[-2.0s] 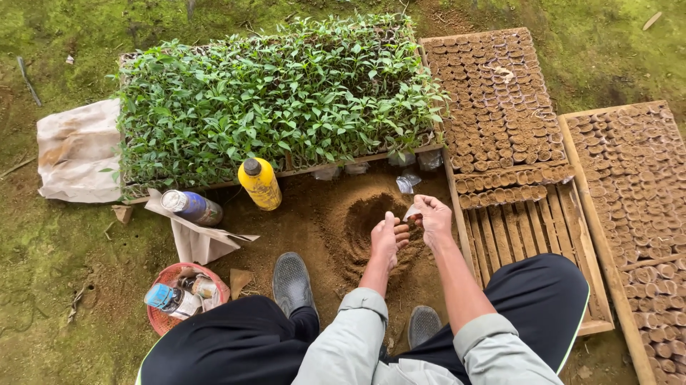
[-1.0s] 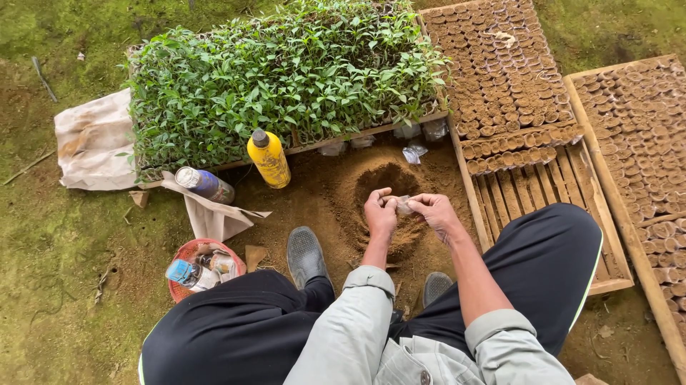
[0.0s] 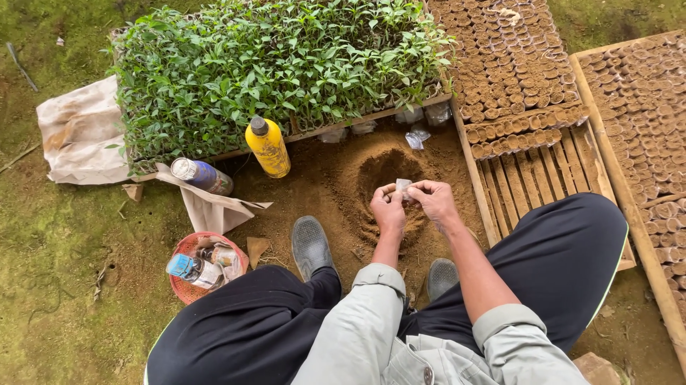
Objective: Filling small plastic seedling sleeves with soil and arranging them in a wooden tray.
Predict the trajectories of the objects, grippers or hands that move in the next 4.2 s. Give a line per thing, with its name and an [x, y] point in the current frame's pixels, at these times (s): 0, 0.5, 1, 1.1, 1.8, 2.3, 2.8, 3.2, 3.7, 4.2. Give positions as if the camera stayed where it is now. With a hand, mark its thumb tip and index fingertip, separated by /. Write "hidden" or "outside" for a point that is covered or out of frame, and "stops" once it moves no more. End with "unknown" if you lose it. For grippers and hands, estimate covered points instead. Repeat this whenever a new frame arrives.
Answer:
small clear plastic seedling sleeve: [403, 189] [403, 188] [398, 178] [399, 175] [405, 173] [406, 182] [402, 192] [392, 192] [385, 186] [383, 188]
left hand: [397, 192]/[393, 185] [392, 198]/[401, 190] [399, 189]/[395, 176] [400, 184]/[395, 175] [398, 174]/[395, 174] [406, 185]/[405, 188] [399, 193]/[399, 197] [388, 193]/[390, 198] [381, 188]/[383, 191] [380, 190]/[381, 194]
right hand: [409, 190]/[408, 187] [408, 188]/[409, 187] [403, 183]/[402, 182] [403, 180]/[401, 180] [409, 175]/[407, 174] [408, 187]/[406, 186] [408, 196]/[406, 193] [415, 193]/[416, 193] [390, 219]/[410, 214] [398, 195]/[399, 192]

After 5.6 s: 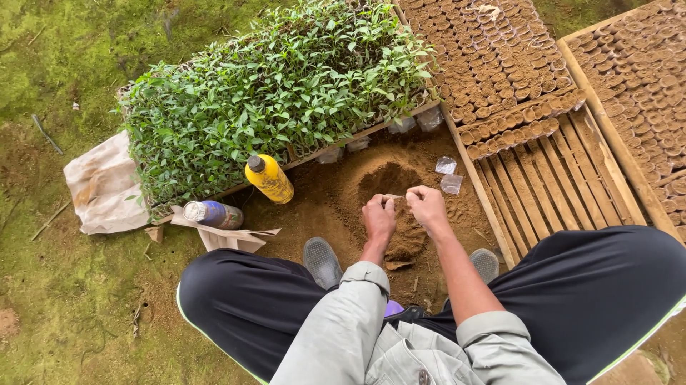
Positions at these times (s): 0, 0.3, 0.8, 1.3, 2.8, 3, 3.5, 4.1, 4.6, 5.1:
small clear plastic seedling sleeve: [392, 198] [392, 198] [395, 198] [393, 205] [383, 203] stops
left hand: [394, 201]/[396, 202] [397, 200]/[398, 201] [383, 201]/[385, 204] [386, 197]/[387, 193] [375, 198]/[377, 192] [372, 197]/[378, 190] [362, 196]/[374, 191] [362, 194]/[372, 193] [364, 193]/[370, 196] [363, 196]/[370, 199]
right hand: [407, 194]/[406, 191] [401, 199]/[403, 198] [401, 193]/[402, 188] [400, 197]/[402, 192] [395, 205]/[396, 204] [406, 211]/[407, 204] [395, 237]/[399, 233] [393, 192]/[392, 188] [383, 200]/[375, 195] [381, 208]/[379, 203]

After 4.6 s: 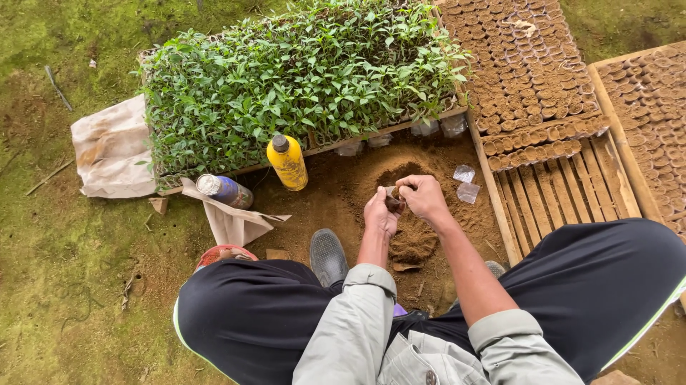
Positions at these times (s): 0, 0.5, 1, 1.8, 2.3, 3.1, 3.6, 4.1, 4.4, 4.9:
small clear plastic seedling sleeve: [392, 198] [393, 195] [395, 198] [390, 194] [393, 185] stops
left hand: [379, 184]/[385, 189] [378, 187]/[384, 191] [381, 188]/[389, 186] [378, 192]/[387, 187] [383, 184]/[388, 175] stops
right hand: [402, 192]/[395, 186] [397, 201]/[396, 196] [403, 197]/[400, 191] [406, 214]/[411, 204] [397, 234]/[395, 234] [402, 177]/[396, 171] [394, 180]/[397, 174] [396, 234]/[400, 225] [403, 230]/[399, 226] [400, 180]/[396, 173]

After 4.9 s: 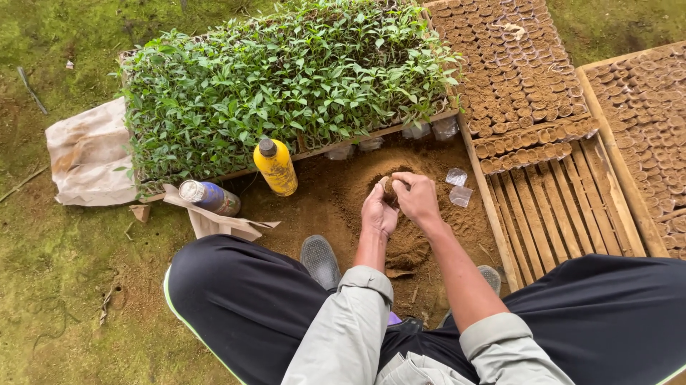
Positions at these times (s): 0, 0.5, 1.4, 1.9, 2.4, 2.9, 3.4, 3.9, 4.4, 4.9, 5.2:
small clear plastic seedling sleeve: [388, 187] [391, 189] [397, 192] [411, 200] [460, 196] [524, 185] [587, 153] [581, 139] [576, 140] [584, 149] [584, 149]
left hand: [377, 182]/[384, 175] [380, 182]/[387, 175] [383, 178]/[404, 182] [400, 177]/[418, 192] [439, 201]/[424, 201] [477, 239]/[469, 200] [479, 235]/[474, 196] [479, 236]/[471, 198] [477, 235]/[493, 185] [477, 231]/[494, 183] [473, 233]/[469, 195]
right hand: [395, 184]/[391, 177] [386, 186]/[392, 181] [403, 184]/[406, 180] [416, 187]/[418, 183] [461, 193]/[461, 190] [527, 184]/[527, 184] [587, 154]/[585, 153] [572, 140]/[573, 138] [567, 139]/[567, 139] [576, 147]/[582, 144] [538, 164]/[536, 163]

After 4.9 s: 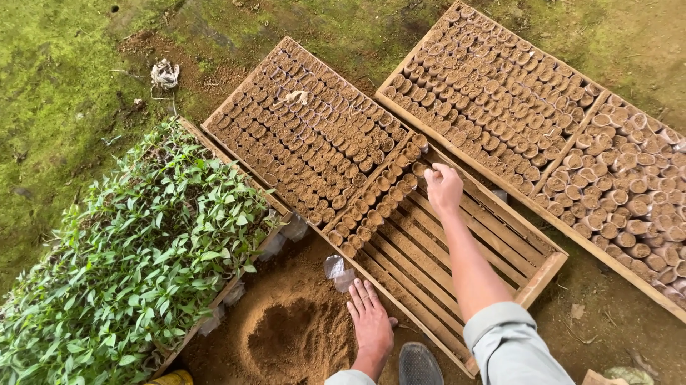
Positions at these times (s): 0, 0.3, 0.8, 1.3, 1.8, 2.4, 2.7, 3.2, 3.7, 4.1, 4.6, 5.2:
small clear plastic seedling sleeve: [344, 280] [344, 280] [353, 284] [345, 302] [319, 359] [308, 365] [310, 367] [312, 358] [305, 358] [308, 356] [291, 370] [284, 368]
left hand: [393, 318]/[366, 282] [392, 318]/[364, 283] [363, 369]/[362, 350] [324, 356]/[331, 370] [299, 363]/[306, 349] [299, 366]/[293, 359] [302, 369]/[295, 361] [300, 383]/[293, 368] [295, 367]/[296, 358] [300, 366]/[303, 365] [287, 376]/[290, 376] [281, 375]/[284, 376]
right hand: [427, 174]/[432, 165] [401, 222]/[400, 215] [354, 296]/[356, 283] [341, 310]/[347, 308] [309, 356]/[319, 365] [314, 374]/[316, 369] [312, 371]/[313, 369] [310, 362]/[312, 365] [309, 364]/[306, 373] [312, 353]/[314, 357] [309, 371]/[305, 342] [332, 355]/[327, 361]

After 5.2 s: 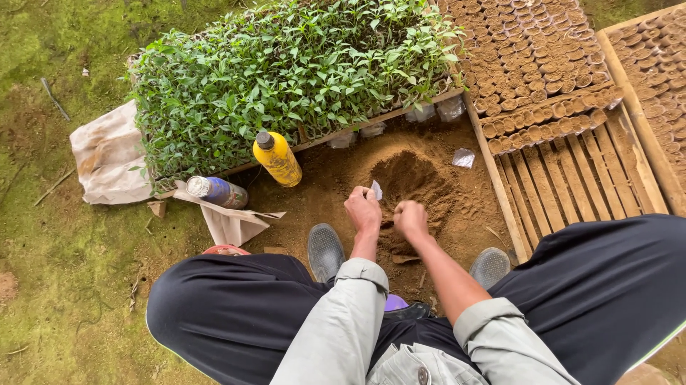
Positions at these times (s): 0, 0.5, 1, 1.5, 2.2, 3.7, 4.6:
small clear plastic seedling sleeve: [376, 190] [381, 187] [381, 188] [394, 190] [398, 187] [392, 193] [384, 193]
left hand: [373, 193]/[374, 195] [379, 193]/[381, 194] [382, 190]/[385, 191] [390, 188]/[393, 190] [383, 196]/[390, 199] [384, 187]/[387, 182] [373, 191]/[378, 185]
right hand: [398, 217]/[392, 218] [387, 188]/[385, 183] [392, 188]/[387, 179] [400, 186]/[403, 186] [401, 185]/[404, 175] [410, 207]/[412, 186] [409, 197]/[410, 193]

